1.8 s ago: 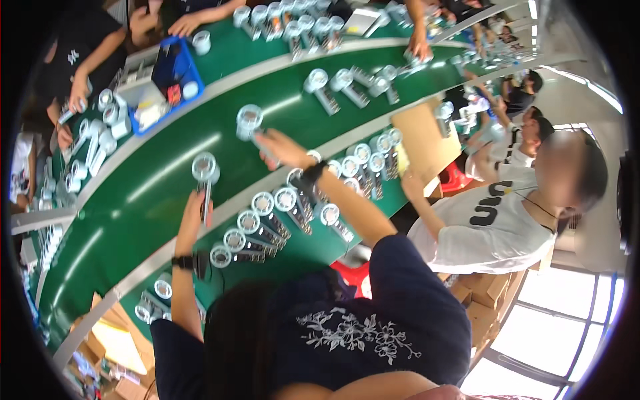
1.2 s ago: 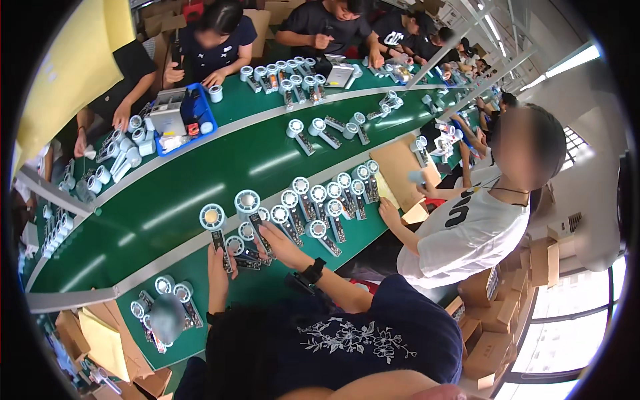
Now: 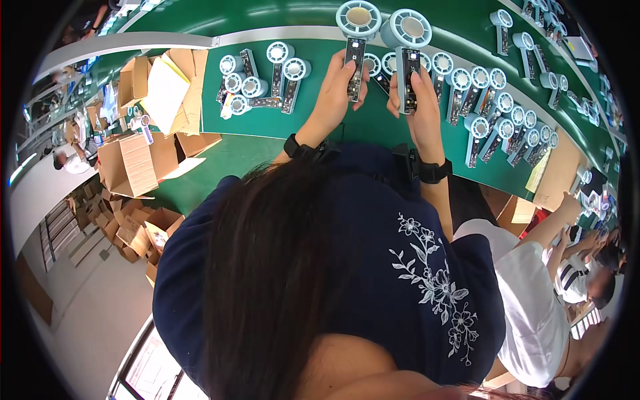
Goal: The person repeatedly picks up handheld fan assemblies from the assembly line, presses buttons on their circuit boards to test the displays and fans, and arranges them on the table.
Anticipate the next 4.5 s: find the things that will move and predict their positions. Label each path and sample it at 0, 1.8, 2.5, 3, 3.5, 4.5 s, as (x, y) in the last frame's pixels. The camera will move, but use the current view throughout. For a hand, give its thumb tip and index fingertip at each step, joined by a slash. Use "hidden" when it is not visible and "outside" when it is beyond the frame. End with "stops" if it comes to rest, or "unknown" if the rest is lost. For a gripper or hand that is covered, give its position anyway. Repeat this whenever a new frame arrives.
light blue handheld fan: (356, 45) (343, 30) (340, 30) (333, 33) (341, 53) (342, 67)
light blue handheld fan: (409, 55) (410, 54) (412, 62) (475, 115) (513, 177) (548, 158)
left hand: (352, 63)/(360, 54) (338, 54)/(350, 55) (336, 43)/(350, 46) (325, 41)/(328, 47) (331, 56)/(334, 61) (334, 90)/(323, 101)
right hand: (416, 75)/(398, 69) (418, 74)/(403, 67) (420, 74)/(408, 66) (471, 127)/(459, 123) (511, 179)/(505, 172) (542, 154)/(540, 156)

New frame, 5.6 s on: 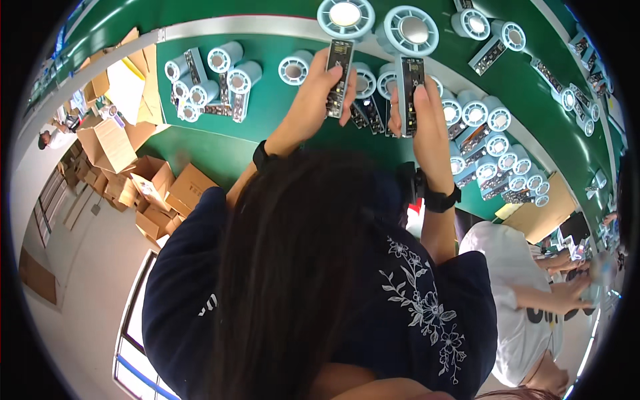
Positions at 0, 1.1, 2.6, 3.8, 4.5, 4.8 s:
light blue handheld fan: (342, 50) (291, 87) (242, 71) (175, 50) stops
light blue handheld fan: (411, 62) (367, 92) (289, 71) (249, 93) stops
light blue handheld fan: (470, 19) (470, 19) (470, 19) (470, 19) outside outside
light blue handheld fan: (500, 45) (500, 45) (500, 45) (500, 45) (500, 45) outside
light blue handheld fan: (556, 87) (556, 87) (556, 87) (556, 87) (398, 8) (361, 16)
left hand: (340, 68)/(351, 58) (292, 105)/(308, 89) (267, 96)/(259, 72) (162, 43)/(169, 31) outside outside
right hand: (418, 88)/(401, 76) (372, 124)/(362, 102) (271, 103)/(284, 91) outside (412, 5)/outside (387, 19)/(377, 5)

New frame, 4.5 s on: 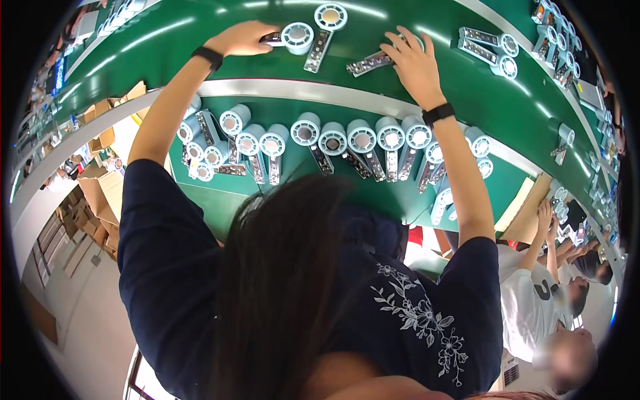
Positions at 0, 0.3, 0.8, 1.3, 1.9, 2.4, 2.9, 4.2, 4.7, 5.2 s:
light blue handheld fan: (287, 38) (287, 35) (238, 100) (184, 261) (171, 266) (158, 271) (165, 241) hidden hidden hidden
light blue handheld fan: (324, 33) (314, 31) (283, 32) (194, 207) (187, 188) (180, 169) (184, 163) hidden hidden hidden
light blue handheld fan: (382, 60) (354, 77) (289, 197) (292, 172) stops
light blue handheld fan: (343, 151) (343, 151) (343, 151) (343, 151) (343, 151) (343, 151) (343, 151) (343, 151) (318, 138) (431, 168)
left hand: (270, 47)/(280, 33) (316, 54)/(290, 51) (266, 54)/(244, 52) (209, 224)/(205, 215) unknown
right hand: (395, 58)/(385, 47) (376, 76)/(367, 64) (296, 184)/(292, 182) (311, 274)/(278, 233) unknown

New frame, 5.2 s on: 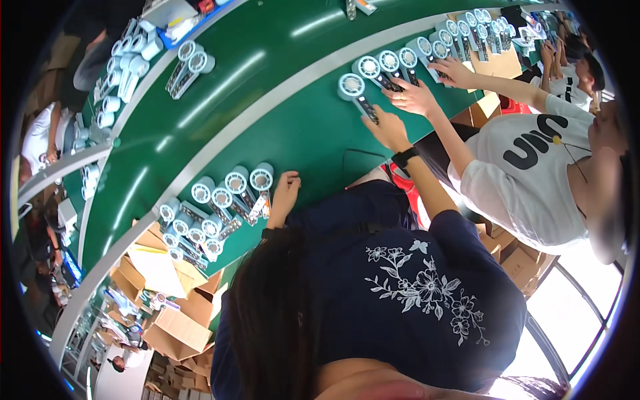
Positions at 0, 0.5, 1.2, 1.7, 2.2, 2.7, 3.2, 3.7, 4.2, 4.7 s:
light blue handheld fan: (262, 190) (257, 193) (266, 191) (267, 186) (270, 182) (261, 171) (278, 204) (280, 219) (290, 218) (293, 228)
light blue handheld fan: (357, 6) (357, 6) (320, 4) (288, 75) (319, 123) (345, 137) (365, 129) (373, 136) (366, 146) (369, 155)
light blue handheld fan: (358, 96) (373, 95) (375, 90) stops
left hand: (296, 179)/(295, 172) (255, 201)/(247, 195) (278, 206)/(264, 203) (288, 191)/(279, 188) (270, 187)/(279, 177) (269, 174)/(271, 172) (284, 193)/(269, 174) (287, 201)/(268, 182) (295, 201)/(268, 178) (298, 207)/(272, 185)
right hand: (361, 121)/(369, 113) (377, 114)/(388, 104) (316, 19)/(325, 12) (293, 76)/(284, 82) (332, 112)/(304, 124) (362, 133)/(316, 132) (378, 132)/(331, 128) (384, 142)/(334, 131) (380, 150)/(330, 137) (384, 158)/(332, 146)

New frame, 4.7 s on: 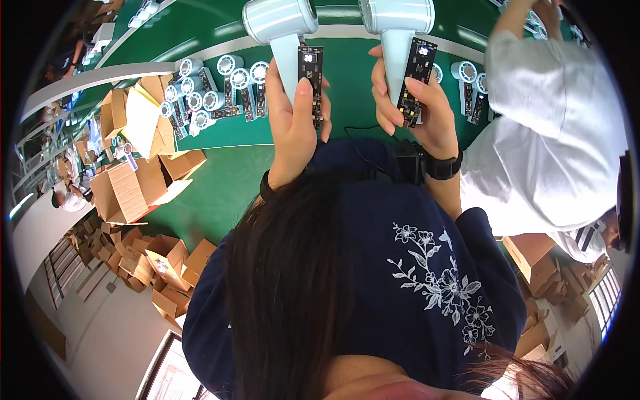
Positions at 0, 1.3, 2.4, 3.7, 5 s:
light blue handheld fan: (292, 52) (282, 59) (277, 56) (364, 36) (408, 79)
light blue handheld fan: (403, 46) (401, 51) (398, 52) (474, 87) (449, 92)
left hand: (304, 78)/(296, 53) (296, 85)/(292, 63) (285, 77)/(285, 60) (361, 51)/(356, 48) (398, 97)/(386, 100)
right hand: (413, 75)/(371, 51) (413, 76)/(370, 55) (414, 70)/(368, 53) (474, 98)/(457, 88) (441, 102)/(450, 103)

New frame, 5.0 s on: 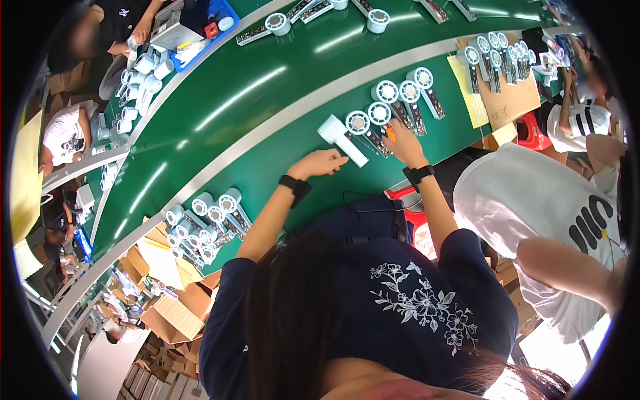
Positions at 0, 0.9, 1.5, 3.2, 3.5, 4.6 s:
light blue handheld fan: (267, 28) (245, 52) (270, 113) hidden (230, 226) (227, 240)
light blue handheld fan: (370, 14) (359, 38) (356, 46) (273, 221) (271, 230) (286, 227)
left hand: (344, 156)/(338, 161) (249, 73)/(242, 63) (275, 131)/(283, 132) unknown
right hand: (383, 135)/(392, 127) (369, 45)/(367, 27) (336, 49)/(352, 55) (302, 216)/(285, 206) (303, 222)/(286, 213) (315, 211)/(293, 206)

